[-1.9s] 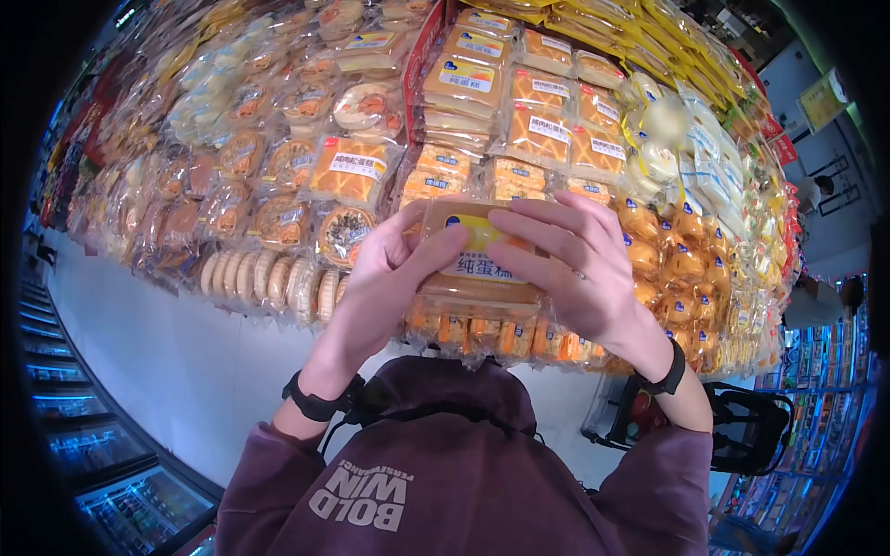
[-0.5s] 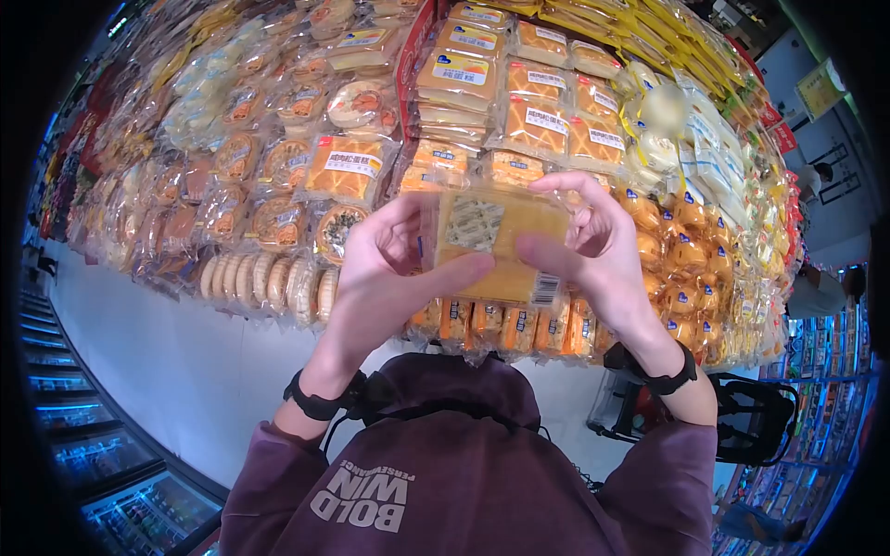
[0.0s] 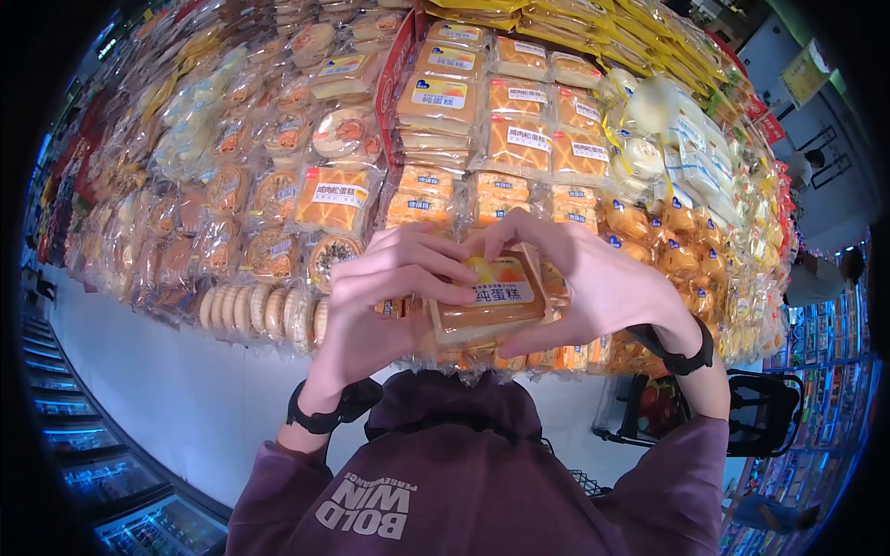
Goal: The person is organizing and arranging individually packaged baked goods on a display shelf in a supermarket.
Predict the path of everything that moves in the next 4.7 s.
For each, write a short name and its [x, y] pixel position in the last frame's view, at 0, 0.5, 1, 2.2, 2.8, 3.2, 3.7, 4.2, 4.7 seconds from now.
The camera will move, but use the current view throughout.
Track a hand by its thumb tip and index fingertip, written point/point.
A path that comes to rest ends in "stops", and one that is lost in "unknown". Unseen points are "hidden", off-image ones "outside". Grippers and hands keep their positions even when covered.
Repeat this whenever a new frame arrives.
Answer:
plain sponge cake pack with yellow and blue label: [484, 293] [503, 41] [451, 26] stops
plain sponge cake pack with yellow and blue label: [343, 75] [343, 75] [343, 75] [343, 75] [343, 75] [345, 73] [313, 59] [517, 246] [514, 273]
left hand: [440, 299]/[468, 296] [404, 269]/[398, 211] [377, 260]/[373, 212] [406, 282]/[414, 261] [335, 166]/[336, 119] [326, 100]/[350, 54] [299, 100]/[299, 34] [481, 290]/[490, 152] [473, 299]/[482, 245]
right hand: [508, 344]/[502, 255] [502, 61]/[505, 20] [444, 37]/[447, 13] [570, 108]/[574, 99] [624, 329]/[623, 323] [588, 345]/[587, 335] [590, 322]/[599, 299] [529, 268]/[534, 214] [529, 289]/[543, 250]

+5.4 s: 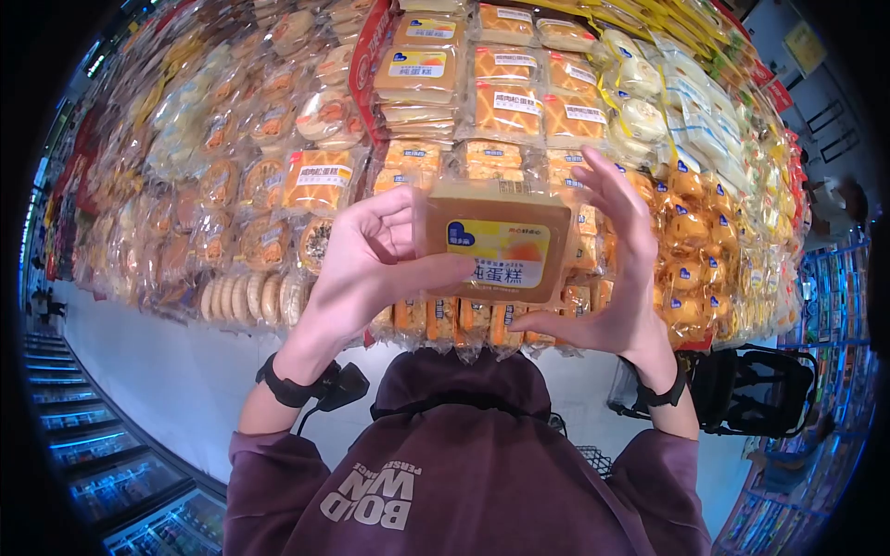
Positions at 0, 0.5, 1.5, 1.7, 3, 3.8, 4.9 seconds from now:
plain sponge cake pack with yellow and blue label: [494, 245] [529, 236] [512, 243] [509, 240] [510, 214] [423, 11] [428, 15]
left hand: [467, 275]/[465, 208] [445, 214]/[456, 171] [502, 249]/[492, 210] [499, 241]/[495, 205] [433, 274]/[456, 215] [375, 269]/[396, 241] [306, 209]/[321, 148]
right hand: [522, 280]/[550, 206] [546, 262]/[561, 213] [530, 252]/[522, 214] [527, 241]/[517, 210] [528, 262]/[504, 173] [423, 33]/outside [493, 236]/[476, 178]

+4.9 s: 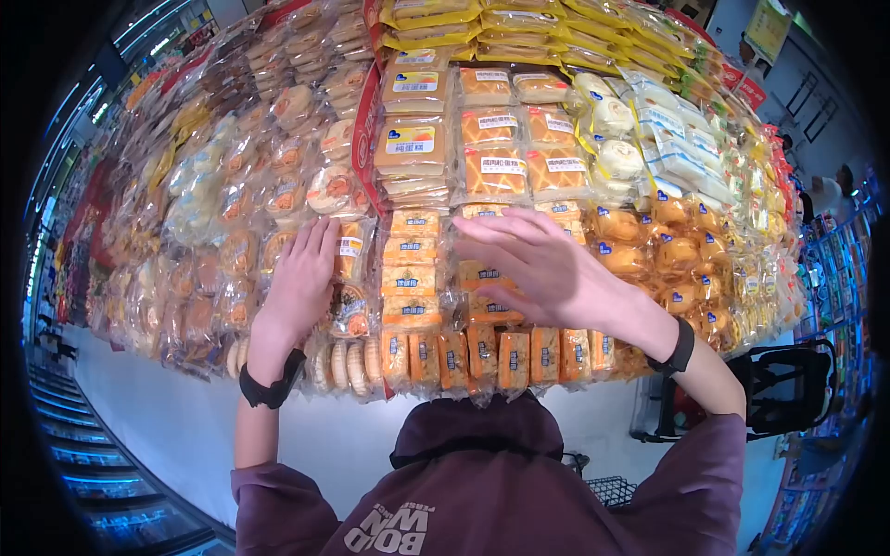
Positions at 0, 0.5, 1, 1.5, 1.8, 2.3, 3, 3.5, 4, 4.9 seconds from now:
orange lattice pork floss cake pack: [334, 252] [410, 288] [478, 290] [479, 332] [482, 304] [483, 319] [476, 319] [491, 313] [477, 324] [501, 327]
left hand: [323, 277]/[332, 222] [401, 332]/[402, 245] [465, 336]/[448, 273] [461, 346]/[451, 302] [474, 339]/[460, 280] [461, 314]/[463, 278] [478, 346]/[469, 288] [476, 345]/[463, 289] [470, 341]/[461, 289] [475, 362]/[487, 334]
right hand: [489, 293]/[469, 245] [447, 311]/[454, 243] [482, 322]/[484, 267] [492, 348]/[487, 306] [487, 336]/[501, 248] [521, 323]/[490, 307] [491, 348]/[499, 292] [495, 346]/[509, 293] [476, 317]/[492, 278] [510, 370]/[496, 296]

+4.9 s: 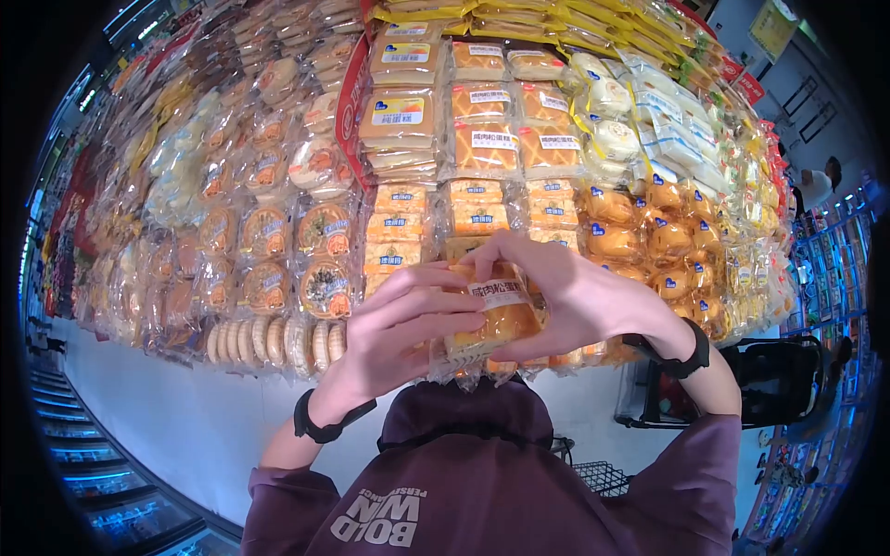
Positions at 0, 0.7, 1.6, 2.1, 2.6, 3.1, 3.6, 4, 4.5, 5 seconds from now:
orange lattice pork floss cake pack: [492, 309] [482, 83] stops
orange lattice pork floss cake pack: [537, 65] [537, 65] [526, 52] [545, 17] [446, 251] [461, 279] [468, 273] [464, 269] [452, 260] [478, 261]
left hand: [464, 346]/[477, 315] [416, 309]/[421, 269] [388, 298]/[395, 263] [392, 285]/[396, 241] [411, 243]/[432, 231] [448, 303]/[430, 249] [455, 309]/[433, 252] [461, 303]/[432, 241] [441, 274]/[435, 228] [394, 249]/[406, 212]
right hand: [501, 355]/[487, 275] [476, 109]/[459, 66] [532, 71]/[518, 42] [549, 26]/[559, 2] [503, 250]/[473, 206] [481, 294]/[473, 240] [480, 304]/[498, 233] [483, 306]/[499, 235] [500, 309]/[464, 242] [499, 285]/[493, 224]

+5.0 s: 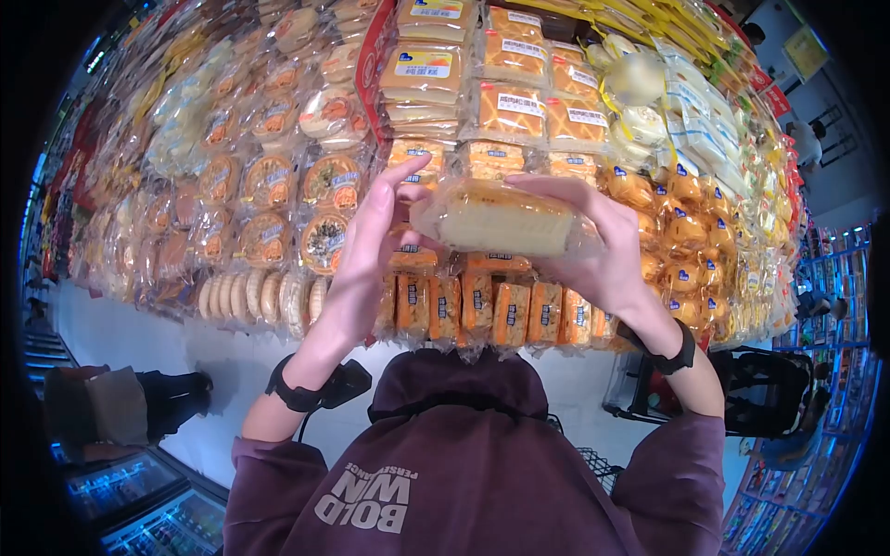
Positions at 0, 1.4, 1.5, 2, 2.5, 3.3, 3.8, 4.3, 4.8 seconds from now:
orange lattice pork floss cake pack: [503, 222] [499, 235] [501, 239] [512, 285] [586, 32] [564, 40] [574, 40] stops
left hand: [414, 199]/[426, 165] [479, 265]/[469, 206] [476, 288]/[469, 216] [460, 298]/[503, 256] [409, 245]/[414, 175] [414, 242]/[419, 187] [423, 277]/[427, 243] [424, 272]/[429, 247] [415, 279]/[434, 252]
right hand: [520, 252]/[522, 185] [512, 256]/[500, 209] [506, 284]/[501, 216] [526, 325]/[511, 238] [587, 48]/[580, 6] [572, 54]/[549, 29] [570, 222]/[567, 199] [606, 238]/[609, 190] [629, 110]/[642, 81]

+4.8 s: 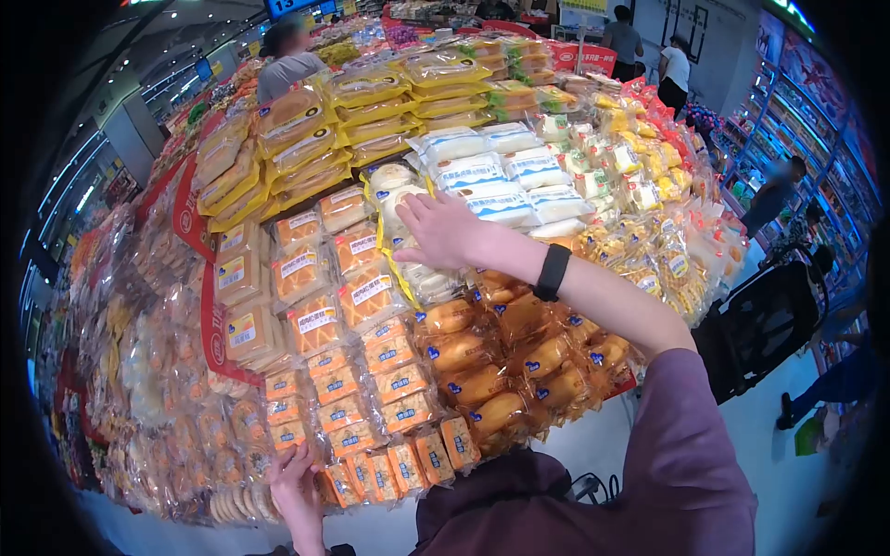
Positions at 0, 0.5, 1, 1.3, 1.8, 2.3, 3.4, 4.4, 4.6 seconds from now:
left hand: [309, 474]/[310, 455] [309, 470]/[304, 456] [307, 467]/[302, 459] [303, 464]/[301, 459] [302, 463]/[301, 457] [299, 461]/[298, 453] [291, 464]/[291, 455] [298, 464]/[298, 457] [306, 462]/[303, 456]
right hand: [396, 256]/[404, 207] [425, 208]/[425, 174] [536, 134]/[542, 110] [546, 140]/[539, 121] [544, 149]/[539, 122] [546, 146]/[539, 121] [636, 308]/[613, 262] [632, 331]/[627, 282] [637, 322]/[627, 282]

